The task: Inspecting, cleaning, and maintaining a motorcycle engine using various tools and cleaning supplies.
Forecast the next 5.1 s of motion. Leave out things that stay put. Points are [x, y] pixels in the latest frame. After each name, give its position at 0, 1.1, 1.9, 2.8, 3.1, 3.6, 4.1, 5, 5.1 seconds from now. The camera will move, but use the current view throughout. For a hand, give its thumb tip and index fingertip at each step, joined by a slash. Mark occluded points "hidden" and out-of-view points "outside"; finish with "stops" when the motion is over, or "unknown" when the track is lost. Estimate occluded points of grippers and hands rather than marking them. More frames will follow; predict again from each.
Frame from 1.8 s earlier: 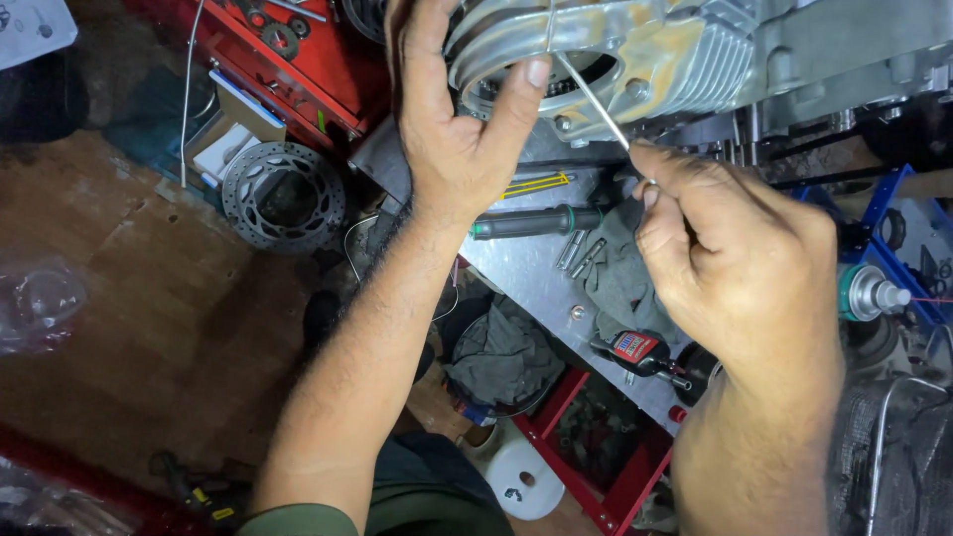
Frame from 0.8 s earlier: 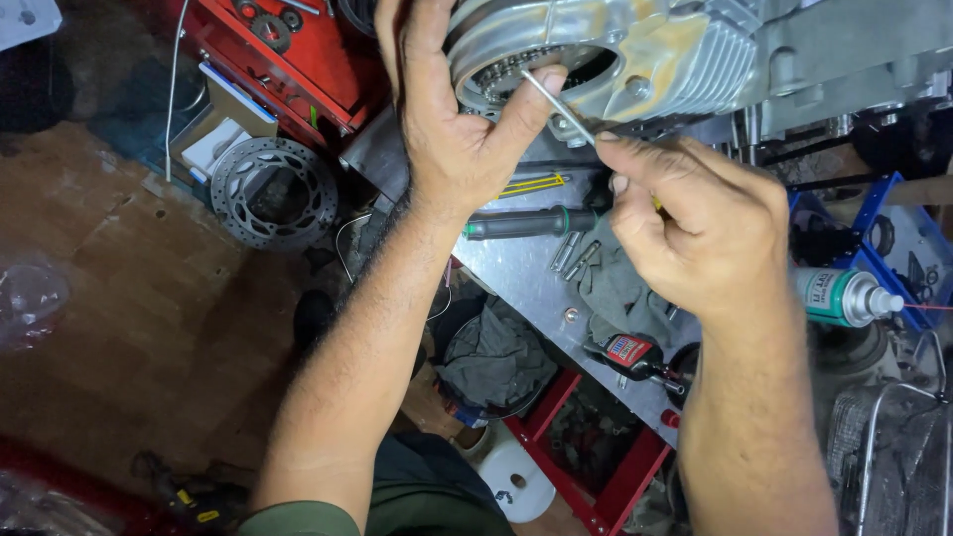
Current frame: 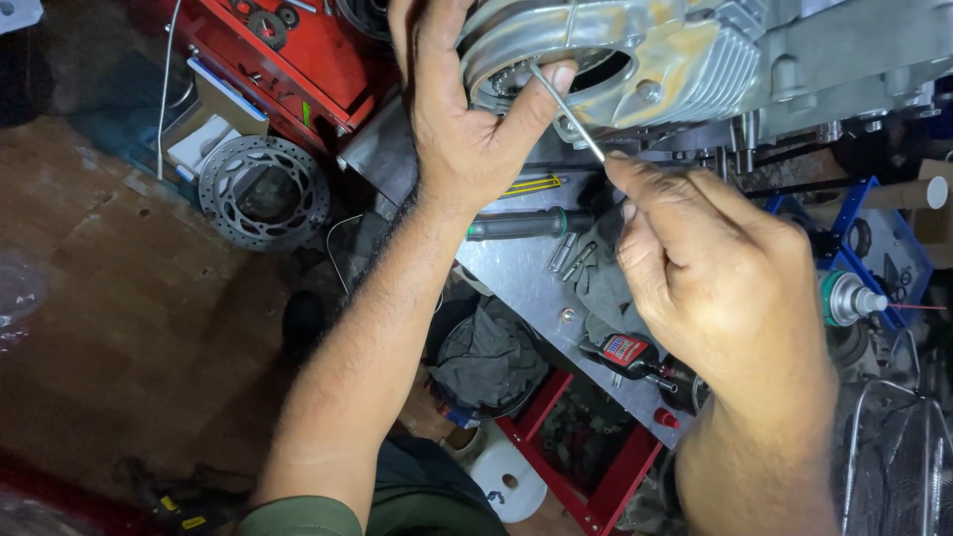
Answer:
screwdriver with gray and yellow handle: [600, 156] [593, 154] [584, 160] [573, 164] [568, 165] [567, 164] [663, 183] [645, 169] [644, 168]
left hand: [559, 71]/outside [557, 77]/outside [562, 84]/outside [573, 77]/[469, 9] [572, 78]/[467, 9] [564, 77]/[466, 5] [555, 82]/[468, 8] [554, 95]/[462, 13] [554, 94]/[463, 12]
right hand: [643, 202]/[615, 163] [635, 185]/[608, 154] [634, 193]/[598, 160] [623, 192]/[587, 168] [614, 194]/[582, 166] [608, 194]/[576, 160] [698, 233]/[676, 185] [685, 208]/[660, 173] [683, 211]/[655, 172]

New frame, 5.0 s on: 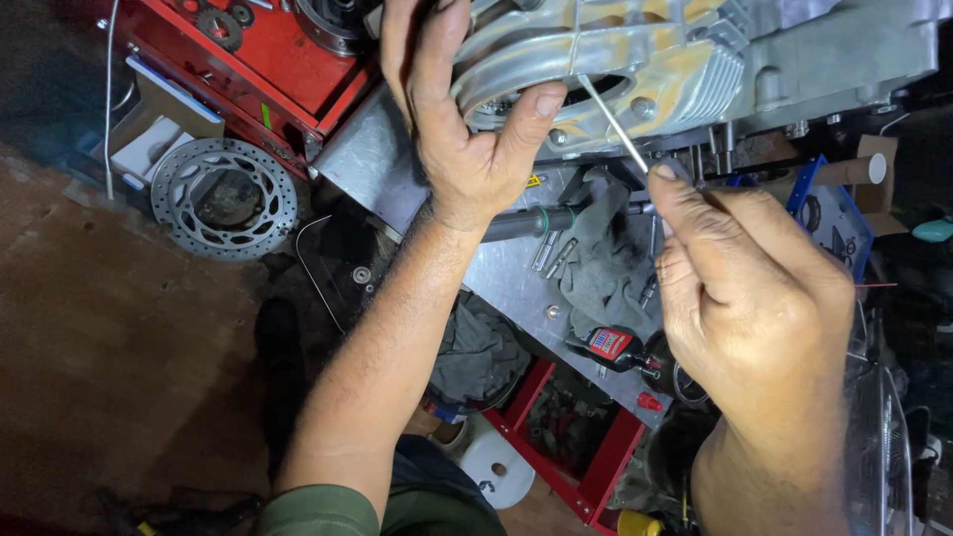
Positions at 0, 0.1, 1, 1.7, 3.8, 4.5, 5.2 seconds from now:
screwdriver with gray and yellow handle: [645, 168] [643, 168] [562, 189] [637, 186] [613, 160] [587, 181] [607, 168]
left hand: [547, 93]/[452, 11] [547, 92]/[453, 10] [556, 93]/[453, 13] [552, 92]/[458, 10] [512, 84]/outside [517, 89]/outside [520, 85]/outside
right hand: [684, 206]/[661, 173] [683, 209]/[656, 172] [607, 243]/[570, 189] [669, 243]/[650, 192] [661, 220]/[626, 170] [608, 237]/[602, 293] [643, 220]/[617, 169]

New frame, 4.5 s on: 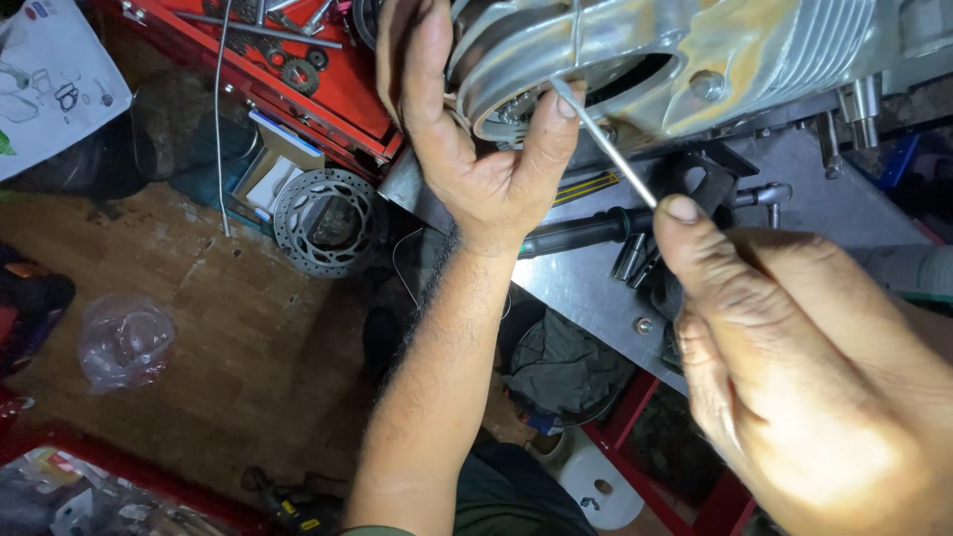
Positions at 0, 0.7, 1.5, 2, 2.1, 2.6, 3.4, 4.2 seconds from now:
screwdriver with gray and yellow handle: [652, 203] [675, 188] [620, 188] [688, 180] [684, 178] [616, 191] [699, 175] [601, 211]
right hand: [683, 276]/[683, 343] [732, 252]/[689, 188] [703, 250]/[653, 180] [754, 251]/[709, 181] [749, 248]/[704, 179] [691, 252]/[641, 189] [749, 239]/[712, 182] [666, 262]/[615, 208]

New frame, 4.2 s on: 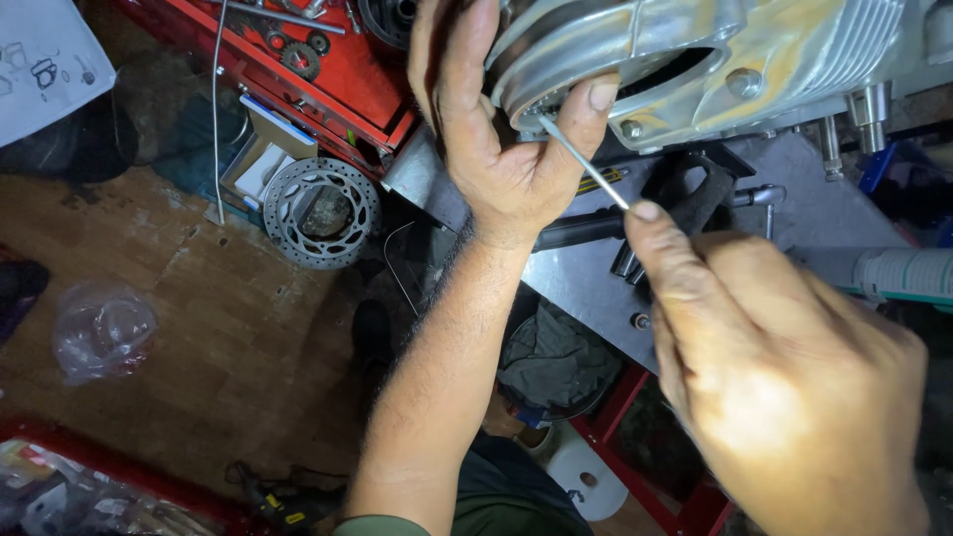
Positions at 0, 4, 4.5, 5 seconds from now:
screwdriver with gray and yellow handle: [624, 205] hidden hidden [714, 150]
left hand: [593, 86]/[479, 10] [558, 81]/[474, 14] [557, 73]/[485, 20] [551, 76]/[465, 19]

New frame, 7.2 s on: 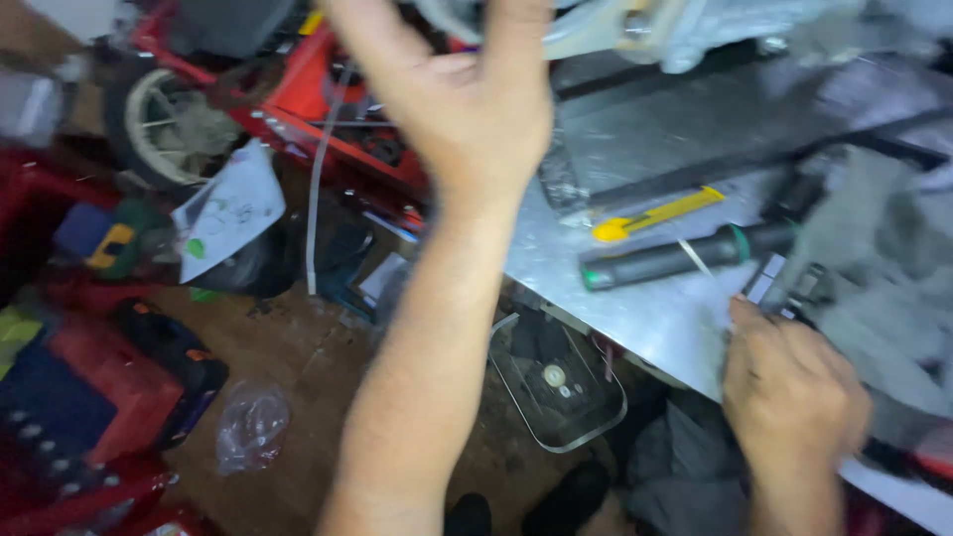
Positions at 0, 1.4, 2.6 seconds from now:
right hand: [752, 323]/[732, 305] outside [832, 128]/[911, 105]

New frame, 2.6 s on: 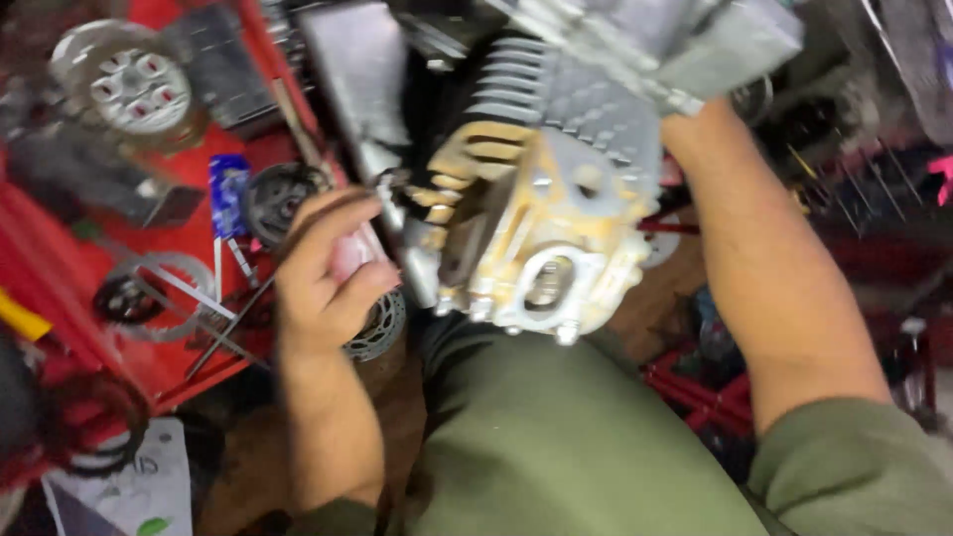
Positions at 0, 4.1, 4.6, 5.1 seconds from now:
left hand: [388, 270]/[376, 205] [320, 282]/[336, 268] [319, 279]/[332, 267] [327, 302]/[327, 272]

